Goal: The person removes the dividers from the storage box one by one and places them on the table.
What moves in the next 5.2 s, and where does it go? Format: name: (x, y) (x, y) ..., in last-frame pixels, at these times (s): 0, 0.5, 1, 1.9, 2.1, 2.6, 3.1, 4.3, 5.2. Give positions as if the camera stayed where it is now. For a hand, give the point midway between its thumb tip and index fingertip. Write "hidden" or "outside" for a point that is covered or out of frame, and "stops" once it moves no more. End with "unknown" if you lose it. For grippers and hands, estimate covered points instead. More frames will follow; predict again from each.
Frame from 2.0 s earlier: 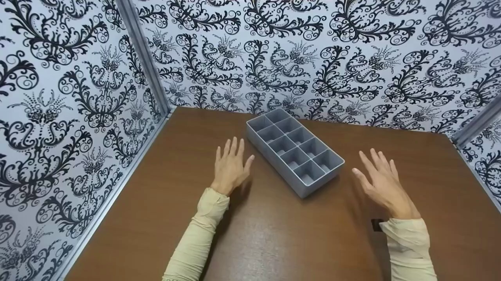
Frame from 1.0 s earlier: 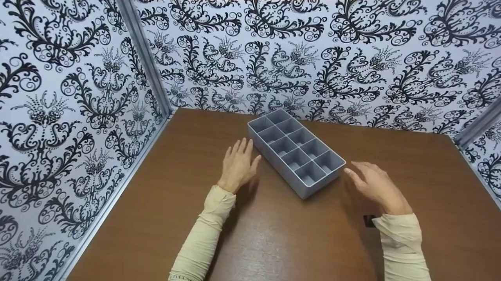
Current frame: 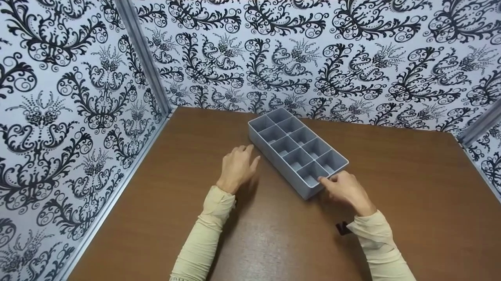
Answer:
gray compartment storage box: (297, 151) (302, 156) (304, 161) (312, 168) (313, 168) (312, 170) (311, 169) (310, 173) (311, 173)
gray square plastic divider: (268, 132) (268, 132) (268, 132) (268, 132) (268, 132) (268, 132) (268, 132) (268, 132) (296, 165)
left hand: (257, 155) (257, 156) (259, 158) (268, 168) (270, 173) (268, 177) (268, 178) (269, 181) (278, 169)
right hand: (325, 188) (337, 190) (350, 193) (371, 190) (370, 189) (367, 179) (346, 182) (344, 187) (343, 186)

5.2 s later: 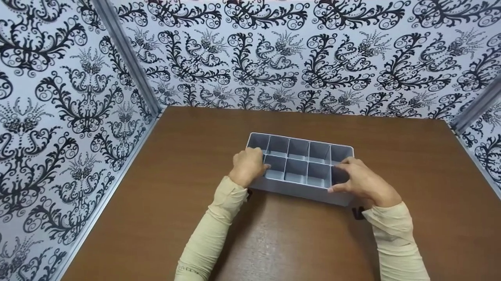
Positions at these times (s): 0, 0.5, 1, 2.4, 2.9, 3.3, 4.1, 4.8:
gray square plastic divider: (264, 162) (265, 160) (264, 160) (263, 153) (264, 151) (264, 148) (262, 147) (213, 139)
left hand: (265, 165) (263, 167) (263, 166) (265, 162) (263, 161) (262, 159) (257, 148) (210, 141)

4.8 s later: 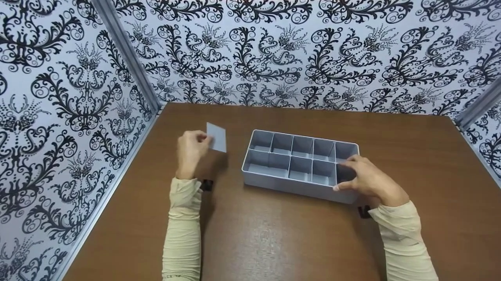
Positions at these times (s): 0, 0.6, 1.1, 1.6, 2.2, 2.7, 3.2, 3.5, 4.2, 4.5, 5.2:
left hand: (213, 139) (216, 141) (215, 144) (212, 144) (208, 138) (222, 133) (237, 136) (256, 146) (287, 155) (290, 160) (293, 168)

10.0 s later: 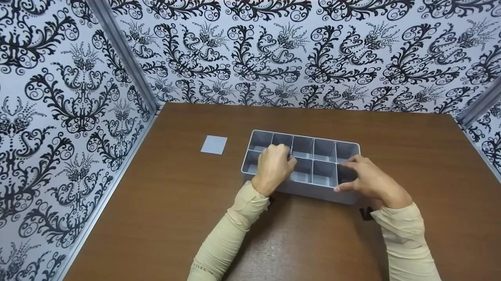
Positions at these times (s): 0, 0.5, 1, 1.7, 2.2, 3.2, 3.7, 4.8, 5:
gray square plastic divider: (290, 156) (290, 155) (290, 154) (290, 152) (289, 151) (278, 147) (269, 141) (229, 140) (225, 142)
left hand: (290, 162) (291, 161) (290, 160) (289, 158) (290, 154) (274, 139) (264, 134) (224, 135) (219, 138)

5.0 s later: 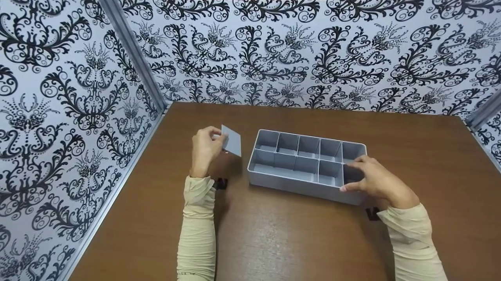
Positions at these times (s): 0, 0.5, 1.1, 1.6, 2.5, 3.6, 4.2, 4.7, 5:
gray square plastic divider: (232, 140) (222, 149) (216, 155) (215, 158) (216, 161) (221, 164) stops
left hand: (226, 136) (217, 145) (211, 153) (209, 156) (206, 155) (221, 142) (242, 142) (268, 148) (291, 152)

